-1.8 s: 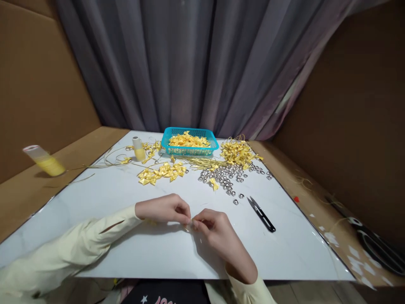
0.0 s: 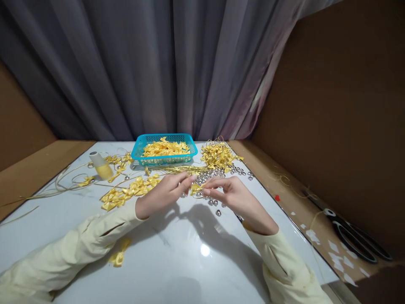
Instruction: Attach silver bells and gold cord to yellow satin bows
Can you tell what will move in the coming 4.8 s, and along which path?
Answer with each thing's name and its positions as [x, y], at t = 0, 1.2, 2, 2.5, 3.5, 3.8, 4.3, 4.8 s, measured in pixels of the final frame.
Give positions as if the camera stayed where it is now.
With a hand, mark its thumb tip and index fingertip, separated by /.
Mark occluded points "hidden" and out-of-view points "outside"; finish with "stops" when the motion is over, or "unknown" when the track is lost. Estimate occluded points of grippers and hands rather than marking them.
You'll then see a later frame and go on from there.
yellow satin bow: [196, 188] [200, 189] [201, 194] [201, 195] [194, 183] [193, 177] [189, 175] [189, 200]
gold cord loop: [199, 193] [202, 198] [202, 202] [202, 203] [192, 192] [191, 195] [190, 202] [188, 208]
left hand: [196, 179]/[191, 193] [198, 192]/[193, 203] [200, 193]/[196, 208] [200, 195]/[195, 210] [194, 184]/[190, 197] [191, 181]/[187, 193] [187, 178]/[181, 190] [187, 199]/[181, 213]
right hand: [202, 190]/[201, 198] [204, 190]/[202, 197] [200, 195]/[203, 189] [200, 195]/[203, 190] [192, 193]/[196, 194] [196, 207]/[203, 209] [223, 167]/[220, 161] [205, 178]/[205, 172]

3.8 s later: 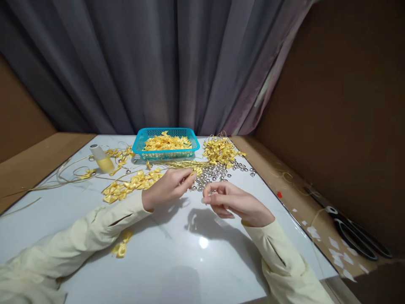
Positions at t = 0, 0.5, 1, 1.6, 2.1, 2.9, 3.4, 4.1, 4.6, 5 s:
yellow satin bow: [197, 171] [193, 170] [193, 194] [193, 198] [194, 200] [192, 201] [188, 185] [189, 181] stops
gold cord loop: [195, 190] [193, 196] [192, 202] [192, 206] [192, 207] [193, 207] [190, 192] stops
left hand: [196, 176]/[191, 187] [191, 172]/[185, 184] [191, 194]/[185, 208] [189, 200]/[182, 212] [190, 201]/[180, 214] [190, 203]/[183, 214] [185, 189]/[184, 200] [182, 187]/[184, 193] [183, 186]/[183, 194] [183, 184]/[181, 196]
right hand: [202, 201]/[208, 203] [229, 161]/[226, 155] [210, 173]/[210, 167] [217, 194]/[212, 200] [219, 198]/[215, 198] [201, 197]/[203, 202] [188, 176]/[191, 177] [191, 187]/[191, 186] [183, 190]/[189, 195] [192, 183]/[196, 190]

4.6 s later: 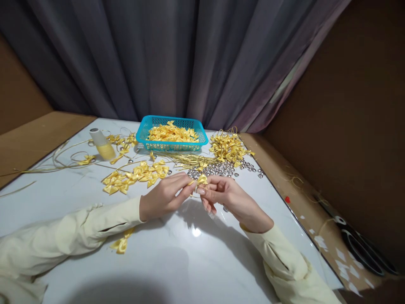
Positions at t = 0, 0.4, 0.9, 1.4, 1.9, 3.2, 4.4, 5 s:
yellow satin bow: [201, 181] [200, 180] [198, 179] [200, 183] [201, 188] [204, 201] [201, 198] [202, 187]
gold cord loop: [197, 193] [199, 191] [199, 192] [199, 193] [200, 196] hidden hidden [199, 204]
left hand: [194, 186]/[194, 194] [194, 183]/[190, 196] [195, 175]/[189, 192] [196, 185]/[189, 198] [197, 195]/[189, 205] [197, 206]/[191, 213] [198, 202]/[194, 209] [195, 193]/[196, 201]
right hand: [196, 191]/[201, 197] [205, 183]/[207, 191] [224, 182]/[219, 178] [250, 166]/[249, 155] [225, 186]/[218, 195] [233, 207]/[224, 211] [204, 193]/[203, 199] [204, 193]/[202, 194]

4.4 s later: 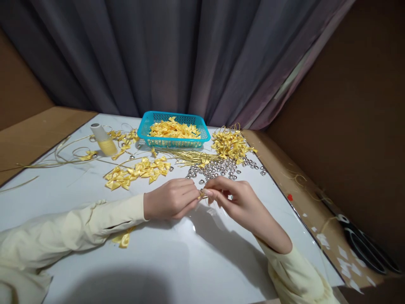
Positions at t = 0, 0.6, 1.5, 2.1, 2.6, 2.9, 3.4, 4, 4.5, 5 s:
yellow satin bow: [202, 194] [204, 184] [202, 181] [199, 171] [198, 168] [198, 166] [210, 195] [209, 205] [209, 198] [205, 187]
gold cord loop: hidden [201, 200] [196, 198] [194, 183] [195, 181] [195, 180] [204, 208] [205, 215] [202, 209] [203, 200]
left hand: [199, 198]/[195, 205] [197, 190]/[197, 198] [194, 185]/[195, 194] [191, 177]/[192, 187] [191, 173]/[190, 185] [191, 172]/[189, 183] [202, 197]/[195, 211] [203, 205]/[196, 219] [202, 197]/[194, 211] [198, 189]/[193, 203]
right hand: [205, 190]/[205, 196] [206, 189]/[204, 191] [203, 190]/[205, 194] [210, 207]/[210, 218] [226, 219]/[221, 232] [232, 227]/[228, 244] [230, 210]/[224, 196] [215, 209]/[207, 209] [209, 210]/[209, 193] [207, 219]/[202, 224]

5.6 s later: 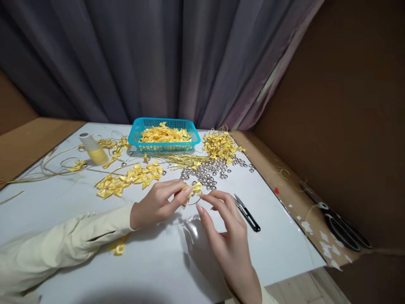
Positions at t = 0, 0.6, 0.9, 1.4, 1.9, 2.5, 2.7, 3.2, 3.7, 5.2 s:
yellow satin bow: [196, 188] [195, 188] [193, 183] [191, 182] [192, 183] [193, 189] [198, 203] [202, 219] [203, 220] [202, 215]
gold cord loop: [194, 200] [193, 199] [190, 193] [190, 193] [190, 194] [192, 200] [195, 215] [196, 231] [199, 231] [201, 235]
left hand: [189, 190]/[185, 205] [189, 194]/[186, 205] [187, 189]/[182, 201] [186, 184]/[179, 199] [187, 185]/[181, 200] [188, 190]/[182, 205] [192, 201]/[185, 218] [195, 216]/[187, 231] [196, 216]/[186, 231] [197, 208]/[188, 227]
right hand: [204, 207]/[198, 199] [188, 209]/[191, 215] [182, 237]/[195, 257] [194, 250]/[189, 270] [213, 294]/[184, 270] [206, 241]/[192, 235] [216, 223]/[209, 207] [209, 226]/[203, 218] [213, 222]/[205, 218] [220, 229]/[212, 232]

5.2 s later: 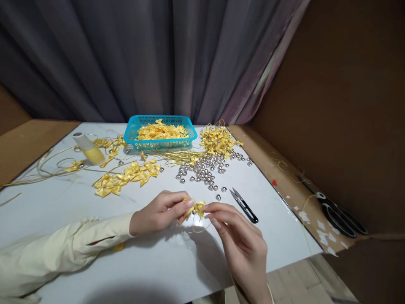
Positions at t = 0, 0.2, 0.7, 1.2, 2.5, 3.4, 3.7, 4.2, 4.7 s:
yellow satin bow: [198, 208] [198, 208] [199, 206] [199, 206] [200, 218] [203, 217] [202, 216] stops
gold cord loop: [197, 227] [197, 227] [198, 229] [197, 230] [198, 231] [201, 239] [197, 234] [198, 234] [196, 228]
small silver bell: [194, 211] [194, 211] [194, 210] [193, 210] [197, 221] hidden hidden hidden hidden
left hand: [193, 201]/[184, 221] [192, 201]/[183, 221] [191, 200]/[182, 219] [191, 201]/[182, 220] [195, 214]/[185, 230] [195, 221]/[191, 234] [194, 218]/[189, 232] [194, 218]/[191, 231] [194, 217]/[187, 232]
right hand: [216, 220]/[208, 224] [216, 220]/[207, 222] [213, 228]/[206, 226] [216, 227]/[209, 225] [221, 234]/[205, 222] [210, 221]/[205, 233] [208, 224]/[201, 232] [209, 221]/[203, 222] [208, 221]/[198, 221]

